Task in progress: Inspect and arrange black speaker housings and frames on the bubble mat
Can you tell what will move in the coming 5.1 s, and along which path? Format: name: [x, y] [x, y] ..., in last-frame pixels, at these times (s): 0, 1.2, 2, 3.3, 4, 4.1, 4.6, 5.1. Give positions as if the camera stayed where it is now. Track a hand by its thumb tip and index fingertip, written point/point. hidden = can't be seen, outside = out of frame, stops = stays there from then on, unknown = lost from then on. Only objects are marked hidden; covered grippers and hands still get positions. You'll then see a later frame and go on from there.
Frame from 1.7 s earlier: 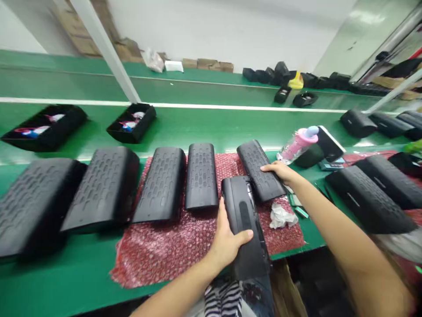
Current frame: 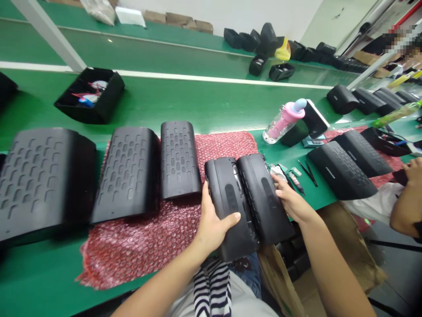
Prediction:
left hand: [238, 211]/[205, 182] [237, 203]/[204, 184] stops

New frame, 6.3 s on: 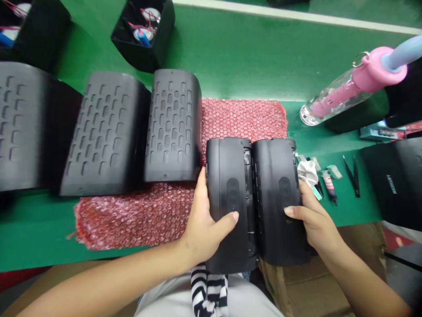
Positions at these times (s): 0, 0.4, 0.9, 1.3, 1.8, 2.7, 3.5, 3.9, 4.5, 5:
black speaker housing: [280, 201] [279, 200] [276, 200] [274, 201] [271, 201] [280, 189] [288, 159] stops
left hand: [237, 209]/[205, 167] [235, 208]/[204, 166] [241, 217]/[201, 164] [236, 216]/[230, 183] [234, 213]/[228, 183] [232, 213]/[216, 178] [233, 219]/[203, 182] [235, 220]/[212, 184] stops
right hand: [285, 204]/[284, 177] [283, 199]/[282, 176] [259, 209]/[292, 168] [262, 207]/[283, 179] [259, 207]/[279, 177] [280, 189]/[304, 151] [237, 211]/[251, 173] [232, 186]/[241, 156] [229, 209]/[246, 159] [229, 220]/[248, 160]

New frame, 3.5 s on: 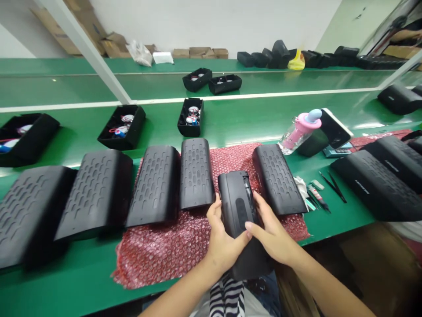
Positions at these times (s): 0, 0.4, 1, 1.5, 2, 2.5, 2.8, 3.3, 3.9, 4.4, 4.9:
left hand: [247, 228]/[221, 203] [249, 231]/[227, 204] [249, 231]/[227, 204] [250, 231]/[228, 204] stops
right hand: [249, 221]/[252, 193] [241, 202]/[244, 183] [243, 219]/[248, 184] [245, 228]/[249, 185] stops

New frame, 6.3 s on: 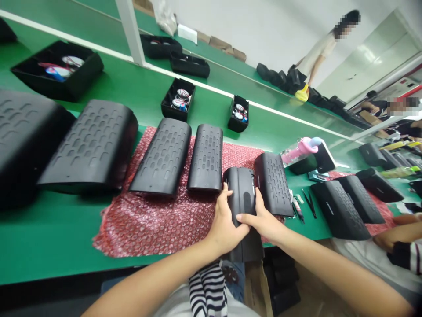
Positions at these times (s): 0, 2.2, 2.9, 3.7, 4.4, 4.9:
black speaker housing: [242, 211] [225, 104] [255, 114] stops
black speaker housing: [273, 184] [273, 184] [268, 185] [262, 187] stops
left hand: [244, 222]/[231, 194] [224, 233]/[223, 231] unknown
right hand: [237, 212]/[252, 186] [223, 114]/[226, 114] [285, 166]/[279, 162] [269, 177]/[268, 162] [266, 191]/[275, 162] [263, 193]/[273, 168]

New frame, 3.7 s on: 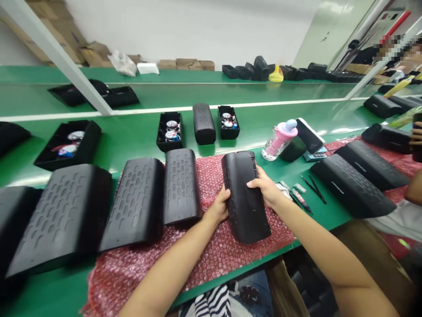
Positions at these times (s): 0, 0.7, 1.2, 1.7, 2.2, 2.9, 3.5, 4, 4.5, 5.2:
black speaker housing: [245, 196] [228, 197] [220, 197] [215, 200] [212, 202] [203, 203] [204, 208] [210, 208] [264, 197] [287, 201]
left hand: [232, 190]/[240, 180] [230, 196]/[240, 181] [229, 192]/[240, 179] [226, 196]/[240, 183] [225, 197]/[242, 185] [224, 202]/[239, 191] unknown
right hand: [247, 184]/[247, 166] [244, 204]/[251, 164] [246, 204]/[253, 170] [245, 208]/[256, 171] [242, 212]/[256, 172] [242, 219]/[260, 180] [241, 224]/[262, 185] [243, 223]/[263, 183] [252, 237]/[281, 198] [252, 237]/[275, 192]

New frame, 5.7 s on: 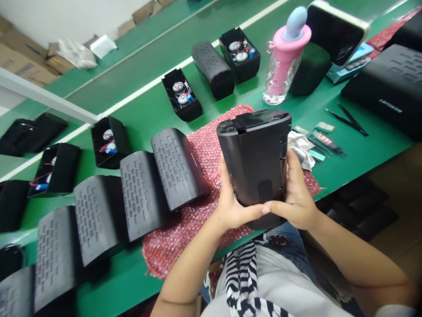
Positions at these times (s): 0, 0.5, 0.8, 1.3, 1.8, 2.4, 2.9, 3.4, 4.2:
black speaker housing: [255, 166] [257, 165] [257, 164] [257, 163] [258, 163] [258, 162] [235, 197] [231, 226] [232, 225]
left hand: [272, 210]/[220, 154] [272, 209]/[222, 153] [274, 209]/[222, 153] [275, 208]/[222, 152] [275, 207]/[223, 151] [275, 207]/[223, 152] [248, 235]/[218, 173] [234, 228]/[219, 188] [231, 233]/[218, 189]
right hand: [258, 205]/[278, 145] [259, 206]/[279, 145] [260, 205]/[279, 144] [263, 199]/[286, 142] [265, 197]/[288, 142] [265, 200]/[285, 141] unknown

